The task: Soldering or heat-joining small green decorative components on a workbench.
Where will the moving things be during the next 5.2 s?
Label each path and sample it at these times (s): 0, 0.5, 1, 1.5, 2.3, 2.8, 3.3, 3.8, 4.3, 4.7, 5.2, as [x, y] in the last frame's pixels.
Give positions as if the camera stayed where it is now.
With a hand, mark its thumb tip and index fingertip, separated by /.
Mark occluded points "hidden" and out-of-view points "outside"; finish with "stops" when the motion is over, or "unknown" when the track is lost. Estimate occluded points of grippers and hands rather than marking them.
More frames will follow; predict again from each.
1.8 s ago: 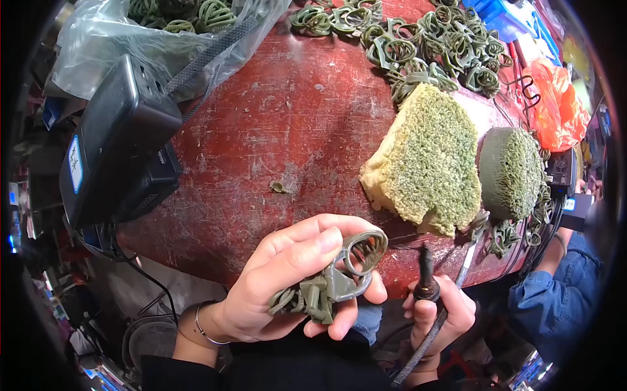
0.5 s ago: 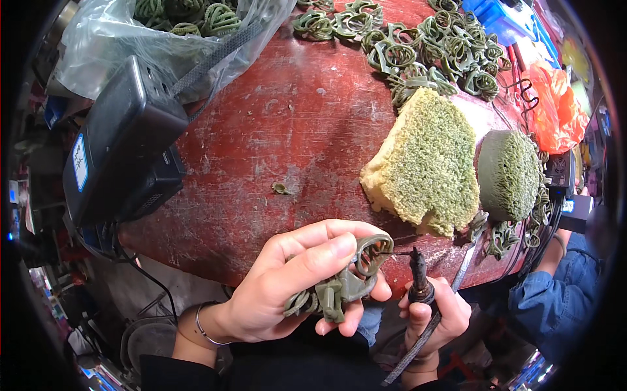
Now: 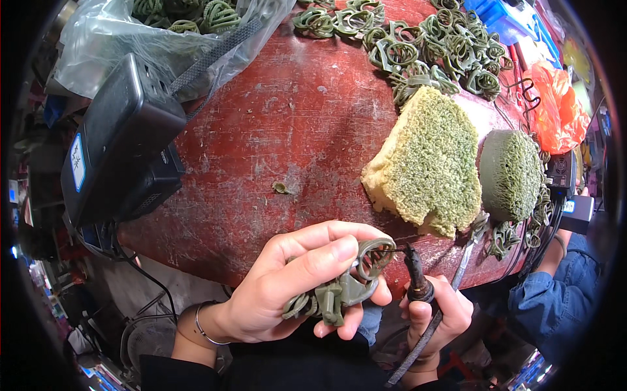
black soldering iron: [418, 282] [419, 282] [421, 282] [425, 283] [515, 247] [514, 245] [481, 280] [429, 287] [430, 286] stops
long gray metal file: [436, 320] [437, 319] [438, 319] [439, 318] [494, 301] [494, 301] [472, 323] [444, 322] stops
left hand: [348, 239]/[378, 241] [345, 239]/[377, 239] [343, 237]/[379, 241] [345, 237]/[377, 241] [373, 280]/[385, 234] [372, 272]/[384, 231] [363, 262]/[393, 245] [372, 265]/[386, 251] unknown
right hand: [395, 303]/[414, 282] [396, 303]/[414, 283] [398, 299]/[414, 283] [403, 301]/[417, 283] [503, 259]/[495, 261] [503, 258]/[497, 262] [473, 295]/[463, 283] [424, 307]/[423, 286] [412, 305]/[422, 285] unknown

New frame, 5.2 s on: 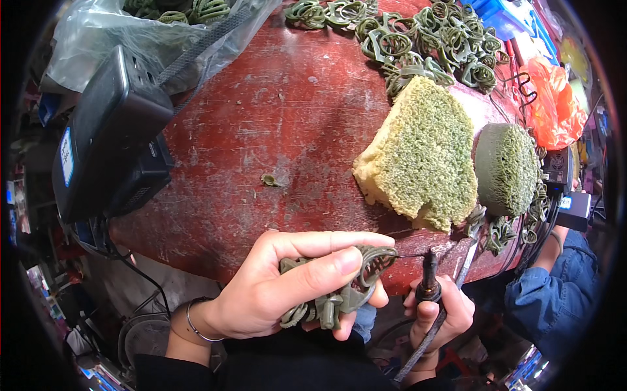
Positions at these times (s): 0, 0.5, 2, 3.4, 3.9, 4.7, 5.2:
bunch of green wax ring pieces: [338, 287] [341, 286] hidden [334, 285] [336, 282] [335, 274] [337, 274]
black soldering iron: [428, 283] [424, 284] [425, 280] [427, 281] [454, 276] [424, 277] [422, 276]
long gray metal file: [441, 318] [438, 317] [440, 315] [441, 316] [456, 312] [438, 314] [438, 312]
right hand: [413, 302]/[418, 283] [403, 301]/[416, 280] [406, 300]/[417, 279] [413, 297]/[418, 280] [444, 293]/[441, 275] [394, 295]/[426, 272] [392, 292]/[426, 271]

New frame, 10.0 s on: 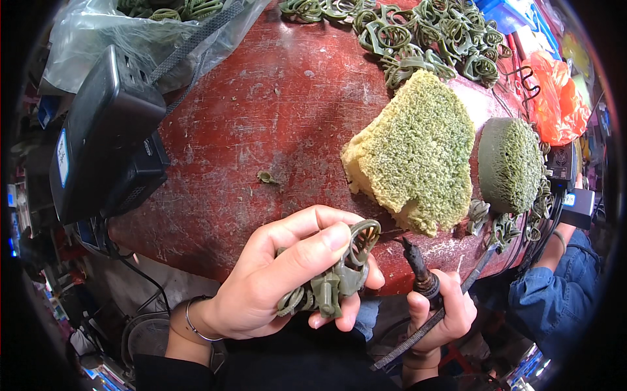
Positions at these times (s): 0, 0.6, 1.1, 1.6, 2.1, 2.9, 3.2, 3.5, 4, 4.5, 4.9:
bunch of green wax ring pieces: hidden hidden [330, 270] [326, 270] [331, 283] [323, 262] [322, 260] [323, 261] [333, 266] [349, 279] [364, 291]
black soldering iron: [423, 277] [427, 277] [454, 257] [454, 279] [434, 292] [411, 291] [411, 291] [424, 290] [446, 290] [440, 306] [500, 288]
long gray metal file: [441, 314] [442, 313] [457, 305] [456, 316] [442, 322] [433, 319] [433, 318] [437, 317] [450, 320] [448, 329] [468, 335]
right hand: [394, 293]/[425, 273] [397, 292]/[426, 271] [435, 274]/[456, 264] [432, 293]/[447, 274] [405, 318]/[412, 288] [377, 307]/[412, 281] [377, 307]/[412, 281] [387, 305]/[416, 280] [422, 309]/[421, 282] [400, 338]/[409, 290] [401, 308]/[445, 275]

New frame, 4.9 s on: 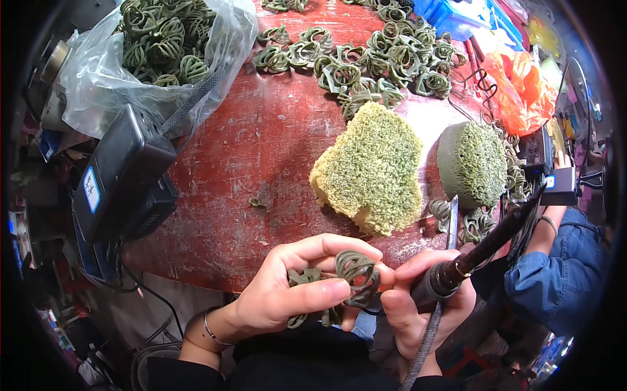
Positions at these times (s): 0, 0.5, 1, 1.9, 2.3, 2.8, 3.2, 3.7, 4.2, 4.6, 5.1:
bunch of green wax ring pieces: [336, 281] [344, 279] [344, 278] [350, 279] [348, 286] [352, 290] [366, 294] [367, 296] [371, 294] [347, 279] [343, 277]
black soldering iron: [458, 269] [451, 262] [446, 262] [448, 252] [450, 256] [449, 285] [468, 274] [464, 279] [460, 285] [463, 275] [446, 274]
long gray metal file: [436, 313] [436, 311] [435, 310] [437, 300] [438, 298] [425, 318] [440, 309] [435, 310] [430, 318] [445, 310] [439, 311]
left hand: [352, 288]/[370, 256] [358, 290]/[379, 249] [359, 284]/[379, 248] [358, 288]/[360, 231] [366, 297]/[366, 253] [365, 287]/[368, 263] [384, 326]/[385, 254] [386, 330]/[393, 262] [384, 313]/[393, 258] [373, 309]/[377, 248] [371, 299]/[366, 253]
right hand: [371, 294]/[402, 262] [377, 284]/[395, 253] [380, 280]/[394, 255] [388, 280]/[390, 264] [399, 276]/[392, 263] [381, 286]/[396, 265] [402, 282]/[405, 265] [397, 285]/[407, 271] [393, 280]/[410, 257] [414, 284]/[429, 249] [406, 291]/[412, 262]

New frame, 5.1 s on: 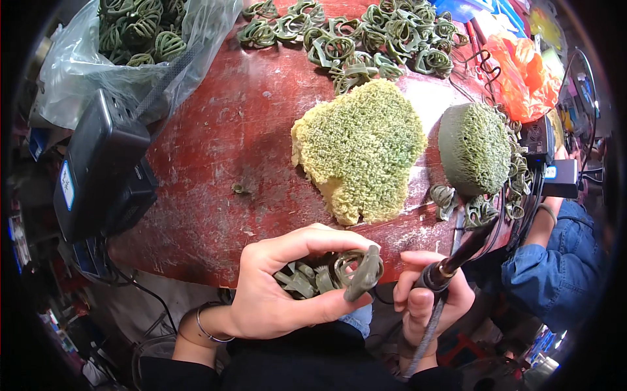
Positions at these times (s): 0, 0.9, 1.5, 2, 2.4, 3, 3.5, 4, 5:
bunch of green wax ring pieces: [333, 274] [350, 269] [313, 263] [306, 257] [305, 256] [310, 261] [306, 260] [303, 257] [298, 258]
black soldering iron: [446, 270] [451, 282] [410, 278] [405, 276] [408, 274] [403, 274] [401, 272] [405, 273] [412, 274]
long gray metal file: [438, 310] [436, 322] [424, 305] stops
left hand: [364, 299]/[358, 247] [372, 275]/[376, 226] [342, 277]/[341, 229] [334, 274]/[334, 213] [333, 275]/[338, 214] [339, 280]/[346, 223] [337, 279]/[338, 221] [332, 278]/[341, 219] [327, 269]/[329, 214]
right hand: [403, 289]/[409, 255] [372, 290]/[403, 269] [380, 292]/[403, 271] [382, 290]/[403, 271] [378, 290]/[402, 270] [374, 293]/[391, 275] [371, 290]/[390, 273] unknown

